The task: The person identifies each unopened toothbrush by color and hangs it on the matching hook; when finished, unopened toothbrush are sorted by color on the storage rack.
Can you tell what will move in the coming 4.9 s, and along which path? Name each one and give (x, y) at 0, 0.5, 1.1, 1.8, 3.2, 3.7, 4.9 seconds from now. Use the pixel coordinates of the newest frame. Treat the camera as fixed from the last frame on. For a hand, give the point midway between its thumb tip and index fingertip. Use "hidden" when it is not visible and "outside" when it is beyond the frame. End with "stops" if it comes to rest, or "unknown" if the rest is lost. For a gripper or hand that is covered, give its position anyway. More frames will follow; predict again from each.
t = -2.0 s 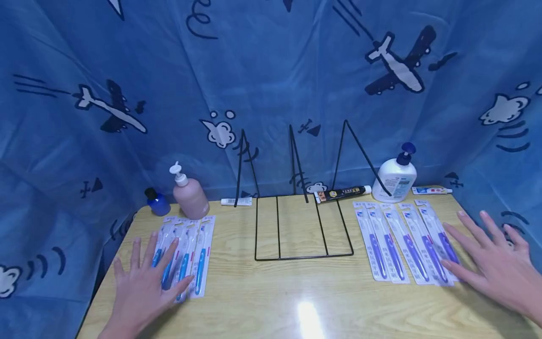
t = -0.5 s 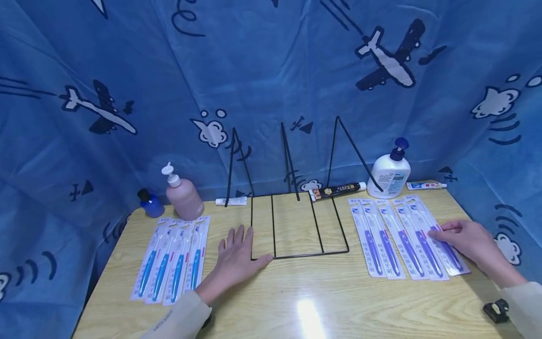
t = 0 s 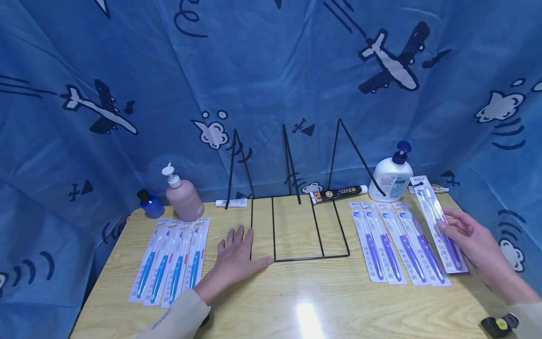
packaged purple toothbrush: (440, 224) (414, 214) (388, 225) (351, 177) (336, 157) stops
packaged purple toothbrush: (423, 245) (423, 245) (423, 245) (423, 245) (423, 245) (423, 245) (448, 259)
right hand: (426, 214) (410, 217) (386, 227) (352, 179) (378, 179) (411, 214) (433, 242)

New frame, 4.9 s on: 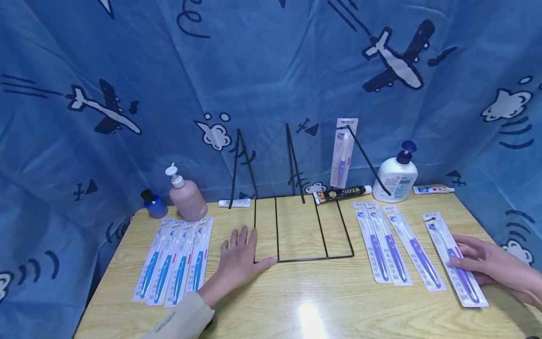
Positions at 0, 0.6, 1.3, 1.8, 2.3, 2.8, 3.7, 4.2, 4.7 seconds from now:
packaged purple toothbrush: (455, 260) (427, 246) (402, 237) (378, 222) (355, 178) (348, 163) (343, 160) stops
packaged purple toothbrush: (414, 247) (414, 247) (414, 247) (414, 247) (414, 247) (414, 247) (414, 247) (416, 254) (434, 266)
right hand: (438, 243) (420, 232) (403, 235) (380, 222) (356, 183) (350, 168) (406, 224) (413, 249) (421, 252)

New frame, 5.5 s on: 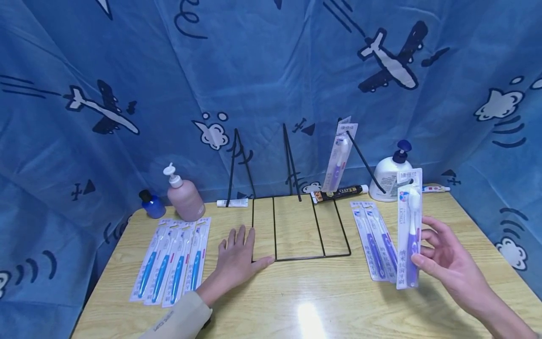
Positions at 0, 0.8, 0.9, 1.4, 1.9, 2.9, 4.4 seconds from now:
packaged purple toothbrush: (409, 229) (368, 206) (362, 196) (348, 171) (343, 168) stops
packaged purple toothbrush: (387, 243) (387, 243) (387, 243) (387, 243) (387, 243) (396, 247) (395, 235)
right hand: (408, 234) (370, 213) (363, 205) (348, 183) (377, 206) (388, 238) (391, 236)

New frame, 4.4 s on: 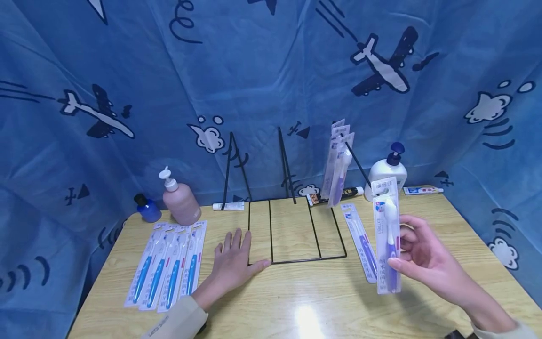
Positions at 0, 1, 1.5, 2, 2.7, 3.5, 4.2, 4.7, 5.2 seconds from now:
packaged purple toothbrush: (387, 235) (350, 185) (347, 178) (342, 178) stops
packaged purple toothbrush: (362, 243) (362, 243) (362, 243) (362, 243) (365, 246) (387, 262) (393, 240) (375, 229) (356, 198)
right hand: (386, 237) (347, 196) (351, 192) (359, 224) (364, 239) (379, 244) (387, 243) (373, 232) (352, 207)

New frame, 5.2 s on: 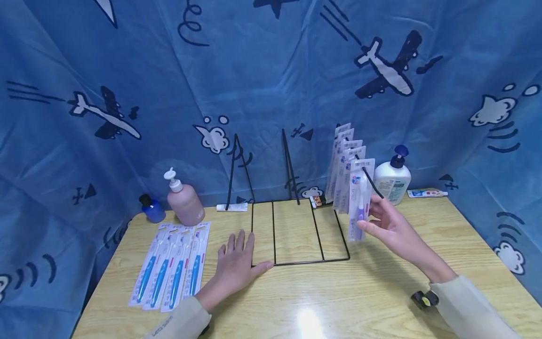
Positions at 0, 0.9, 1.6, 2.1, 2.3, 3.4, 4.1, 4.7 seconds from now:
packaged purple toothbrush: (360, 200) (352, 190) stops
packaged blue toothbrush: (148, 265) (148, 265) (148, 265) (148, 265) (146, 266) (137, 272) (157, 241) (208, 242)
right hand: (355, 209) (341, 243) (308, 234) stops

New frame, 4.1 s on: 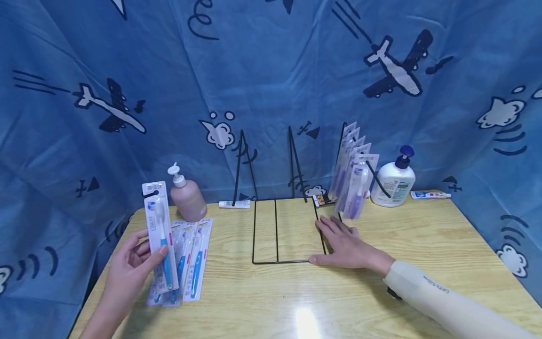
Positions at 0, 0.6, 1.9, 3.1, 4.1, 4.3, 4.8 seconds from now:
packaged blue toothbrush: (161, 236) (213, 239) (242, 196) (244, 162) stops
packaged blue toothbrush: (155, 291) (155, 291) (155, 291) (155, 291) (155, 291) (155, 291) (168, 264)
left hand: (170, 232) (220, 242) (247, 200) (245, 171) (191, 222) (177, 237) (165, 259)

